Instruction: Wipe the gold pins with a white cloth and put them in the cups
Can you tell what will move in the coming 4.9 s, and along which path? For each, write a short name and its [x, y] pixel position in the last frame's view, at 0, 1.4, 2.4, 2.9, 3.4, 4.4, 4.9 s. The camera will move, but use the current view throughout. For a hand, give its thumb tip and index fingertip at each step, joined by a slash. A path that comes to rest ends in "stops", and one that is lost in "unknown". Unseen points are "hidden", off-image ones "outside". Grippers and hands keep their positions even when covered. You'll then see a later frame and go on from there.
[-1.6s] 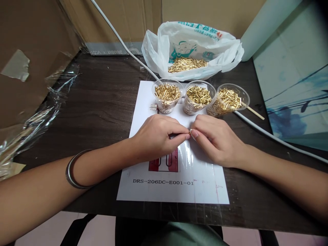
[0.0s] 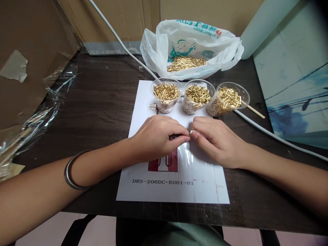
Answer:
white cloth: [193, 132] hidden hidden hidden hidden [200, 132] [198, 133]
long gold pin: [190, 135] [189, 134] [189, 135] [189, 134] [188, 136] [194, 129] [192, 131]
left hand: [189, 139]/[189, 140] [188, 137]/[187, 141] [187, 138]/[185, 141] [186, 137]/[187, 141] [184, 138]/[186, 140] [188, 132]/[188, 137] [187, 134]/[186, 141]
right hand: [193, 136]/[200, 141] [193, 138]/[198, 141] [193, 138]/[197, 141] [192, 138]/[196, 140] [192, 139]/[195, 141] [202, 129]/[205, 140] [198, 132]/[200, 142]

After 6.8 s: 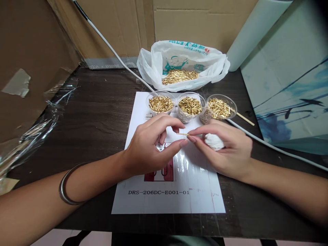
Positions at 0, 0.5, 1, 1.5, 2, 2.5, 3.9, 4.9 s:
white cloth: [214, 141] [198, 57] [210, 111] [207, 112] [204, 113] [203, 50] [171, 82] [207, 82]
long gold pin: [184, 135] [183, 69] [183, 131] [181, 129] [181, 129] [187, 67] hidden hidden
left hand: [184, 144]/[183, 129] [183, 148]/[183, 146] [178, 140]/[176, 141] [175, 135]/[175, 141] [175, 137]/[177, 141] [184, 146]/[181, 145] [183, 147]/[181, 149] [175, 132]/[174, 143]
right hand: [194, 141]/[192, 138] [185, 71]/[189, 69] [196, 130]/[192, 128] [193, 129]/[195, 128] [190, 126]/[186, 131] [189, 64]/[196, 63] [161, 96]/[167, 96] [192, 100]/[189, 97]

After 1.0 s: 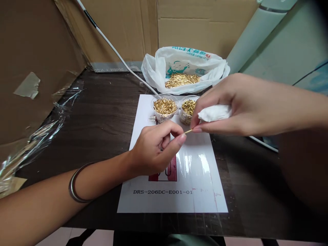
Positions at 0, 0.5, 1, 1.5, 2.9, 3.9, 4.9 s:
white cloth: [214, 113] [211, 113] [208, 115] [206, 55] [176, 85] [210, 85] hidden
long gold pin: [188, 132] [186, 129] [186, 130] [190, 71] hidden hidden hidden
left hand: [183, 140]/[181, 141] [180, 136]/[180, 141] [180, 137]/[182, 142] [189, 146]/[185, 146] [187, 147]/[185, 149] [180, 133]/[179, 143] [181, 136]/[185, 137]
right hand: [201, 130]/[197, 129] [198, 130]/[199, 128] [195, 127]/[191, 132] [193, 68]/[199, 67] [166, 98]/[172, 98] [196, 103]/[193, 99] unknown

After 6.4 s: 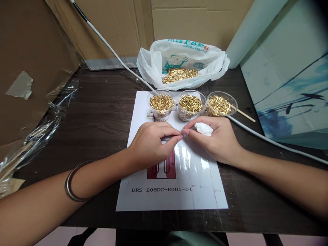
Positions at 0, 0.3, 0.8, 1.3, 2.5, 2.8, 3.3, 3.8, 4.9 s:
white cloth: [203, 128] [203, 130] [201, 131] [200, 135] [200, 132] [199, 133] [196, 133] [189, 135] [188, 134]
right hand: [188, 132]/[185, 132] [187, 132]/[184, 133] [185, 135]/[184, 136] [183, 138]/[180, 138] [184, 136]/[182, 136] [184, 137]/[182, 138] [183, 139]/[186, 129] [186, 135]/[185, 136] [183, 138]/[184, 134]

